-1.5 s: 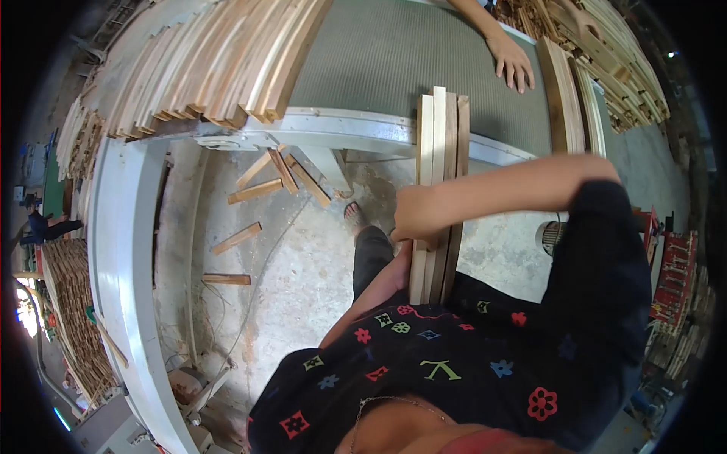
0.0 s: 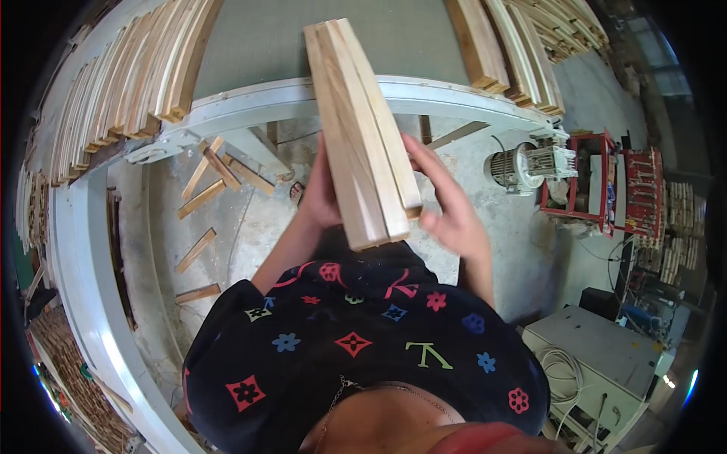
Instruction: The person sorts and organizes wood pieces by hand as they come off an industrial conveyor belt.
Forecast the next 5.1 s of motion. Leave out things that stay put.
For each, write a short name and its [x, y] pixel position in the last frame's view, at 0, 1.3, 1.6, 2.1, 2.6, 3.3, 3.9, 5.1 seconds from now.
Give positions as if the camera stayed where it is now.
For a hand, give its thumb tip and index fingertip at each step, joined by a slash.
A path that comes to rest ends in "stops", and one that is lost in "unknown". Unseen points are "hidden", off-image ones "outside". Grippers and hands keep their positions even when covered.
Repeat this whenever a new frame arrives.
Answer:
bundle of pale wooden slats: [361, 136] [345, 131] [340, 131] [313, 126] [308, 129] [301, 106] [197, 41] [184, 54]
bundle of brown wooden slats: [477, 43] [477, 43] [477, 43] [477, 43] [477, 43] [477, 43] [477, 43] [443, 22]
left hand: [317, 135]/[379, 128] [319, 156]/[365, 155] [317, 160]/[363, 162] [295, 159]/[346, 155] [279, 168]/[347, 151] [302, 146]/[341, 146] [247, 173]/[289, 164] [303, 194]/[314, 194]
right hand: [406, 226]/[409, 138] [349, 124]/[361, 96] [347, 141]/[357, 107] [317, 135]/[328, 97] [275, 157]/[284, 116] [277, 97]/[320, 59] [212, 14]/[214, 20] [444, 25]/[476, 24]

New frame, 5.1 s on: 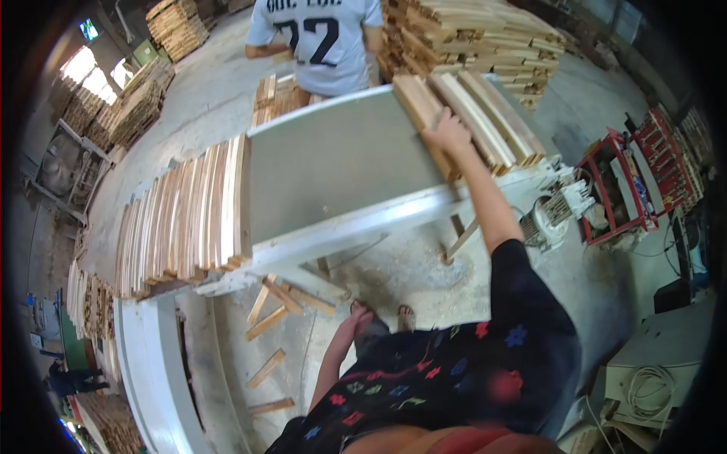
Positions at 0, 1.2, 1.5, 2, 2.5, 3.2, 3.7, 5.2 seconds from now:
bundle of brown wooden slats: [427, 123] [378, 258] [372, 251] [353, 228] [369, 267] [379, 255] [378, 257] [234, 199]
bundle of cream and brown wooden slats: [471, 119] [471, 119] [471, 119] [471, 119] [471, 119] [471, 119] [471, 119] [443, 120]
left hand: [356, 313]/[366, 311] [357, 289]/[406, 281] [358, 279]/[398, 268] [316, 244]/[363, 220] [331, 277]/[384, 251] [362, 288]/[397, 280] [363, 290]/[387, 281] [301, 292]/[341, 284]
right hand: [425, 131]/[450, 115] [382, 250]/[383, 231] [375, 236]/[374, 221] [392, 326]/[369, 281] [378, 309]/[363, 285] [391, 245]/[387, 238] [367, 253]/[371, 235] [441, 132]/[459, 106]

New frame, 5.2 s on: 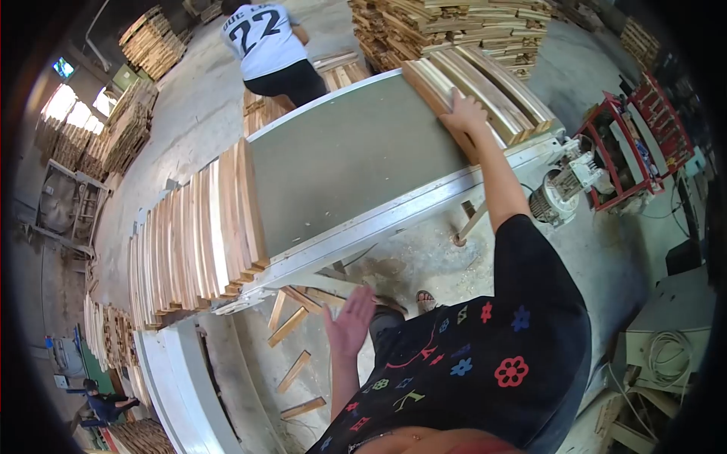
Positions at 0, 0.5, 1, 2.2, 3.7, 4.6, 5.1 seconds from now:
bundle of cream and brown wooden slats: [443, 106] [382, 232] [387, 266] [384, 266] [363, 287] [379, 266] [384, 264]
left hand: [322, 303]/[360, 288] [393, 256]/[425, 240] [370, 289]/[403, 275] [374, 291]/[414, 275] [327, 281]/[370, 250] [365, 297]/[408, 276] [370, 297]/[410, 284]
right hand: [442, 117]/[457, 88] [402, 273]/[415, 222] [398, 275]/[397, 248] [397, 265]/[391, 240] [407, 339]/[386, 333] [441, 221]/[449, 169] [418, 265]/[413, 242]

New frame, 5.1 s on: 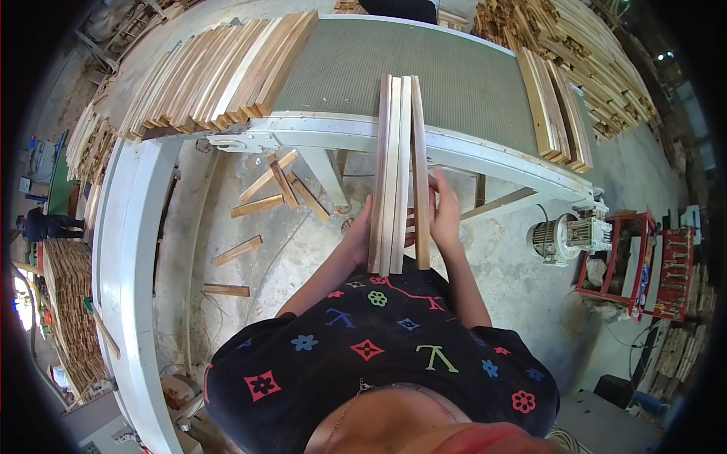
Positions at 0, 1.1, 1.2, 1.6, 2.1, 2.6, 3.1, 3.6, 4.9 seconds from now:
bundle of cream and brown wooden slats: [400, 173] [401, 176] [399, 173] [393, 142] [399, 151] [404, 166] [400, 185] [395, 149] [389, 175]
left hand: [370, 193]/[411, 206] [375, 194]/[411, 205] [373, 193]/[409, 203] [373, 170]/[424, 179] [368, 162]/[411, 161] [385, 184]/[415, 187] [378, 207]/[410, 209] [330, 134]/[407, 131] [368, 189]/[412, 185]
right hand: [430, 193]/[438, 169] [411, 174]/[418, 168] [411, 166]/[425, 159] [378, 154]/[396, 94] [431, 169]/[410, 131] [419, 173]/[425, 154] [411, 198]/[423, 172] [452, 251]/[450, 172] [403, 282]/[399, 258]

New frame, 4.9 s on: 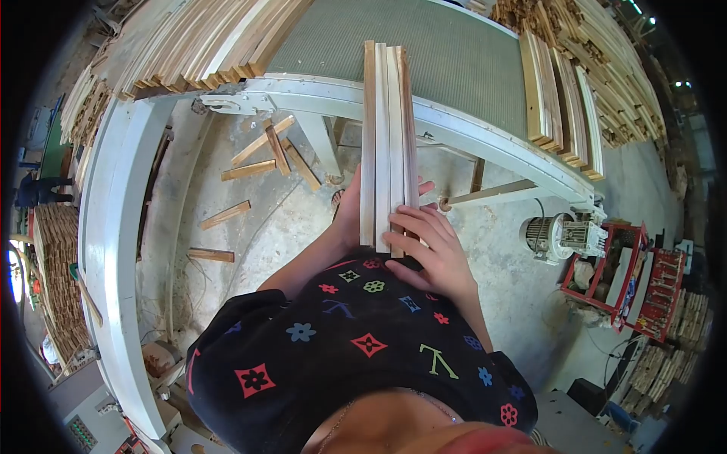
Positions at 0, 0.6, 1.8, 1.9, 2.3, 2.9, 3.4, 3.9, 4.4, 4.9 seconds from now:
bundle of cream and brown wooden slats: [389, 148] [385, 146] [382, 112] [379, 113] [379, 145] [388, 146] [382, 149] [406, 151] [397, 76] [372, 143]
left hand: [365, 160]/[412, 161] [356, 159]/[415, 167] [335, 89]/[394, 87] [333, 95]/[392, 95] [351, 164]/[397, 167] [352, 164]/[400, 178] [349, 167]/[399, 174] [352, 174]/[398, 201] [363, 165]/[410, 188] [315, 150]/[340, 181]
right hand: [393, 263]/[391, 238] [409, 245]/[425, 206] [386, 187]/[401, 127] [395, 186]/[392, 137] [366, 165]/[375, 111] [418, 175]/[424, 155] [383, 153]/[405, 133] [401, 152]/[417, 135] [420, 117]/[438, 69] [372, 170]/[346, 169]

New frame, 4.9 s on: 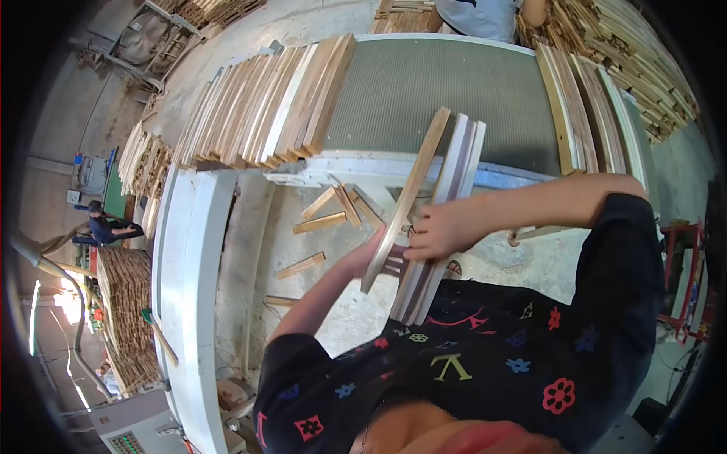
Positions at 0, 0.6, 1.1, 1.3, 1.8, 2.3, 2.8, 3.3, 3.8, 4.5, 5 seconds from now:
bundle of cream and brown wooden slats: [434, 216] [383, 157] [327, 114] [338, 114] stops
bundle of mixed-tone wooden slats: [567, 110] [567, 110] [567, 110] [567, 110] [554, 106] [475, 199] [478, 223] [481, 220] [471, 229] [484, 219] [484, 227]
left hand: [382, 224]/[409, 249] [347, 198]/[385, 219] [369, 244]/[388, 250] [372, 242]/[384, 247] [402, 240]/[409, 244] [460, 234]/[498, 243] [444, 252]/[482, 270] [436, 245]/[483, 269] [443, 247]/[486, 262] [453, 254]/[486, 264] [454, 238]/[491, 246]
right hand: [436, 250]/[412, 251] [397, 165]/[353, 164] [362, 102]/[325, 87] [468, 97]/[478, 66] [548, 117]/[577, 113] [483, 232]/[512, 213] [492, 234]/[516, 219] [520, 234]/[511, 229] [480, 229]/[492, 204] [498, 186]/[519, 193] [506, 228]/[508, 199]

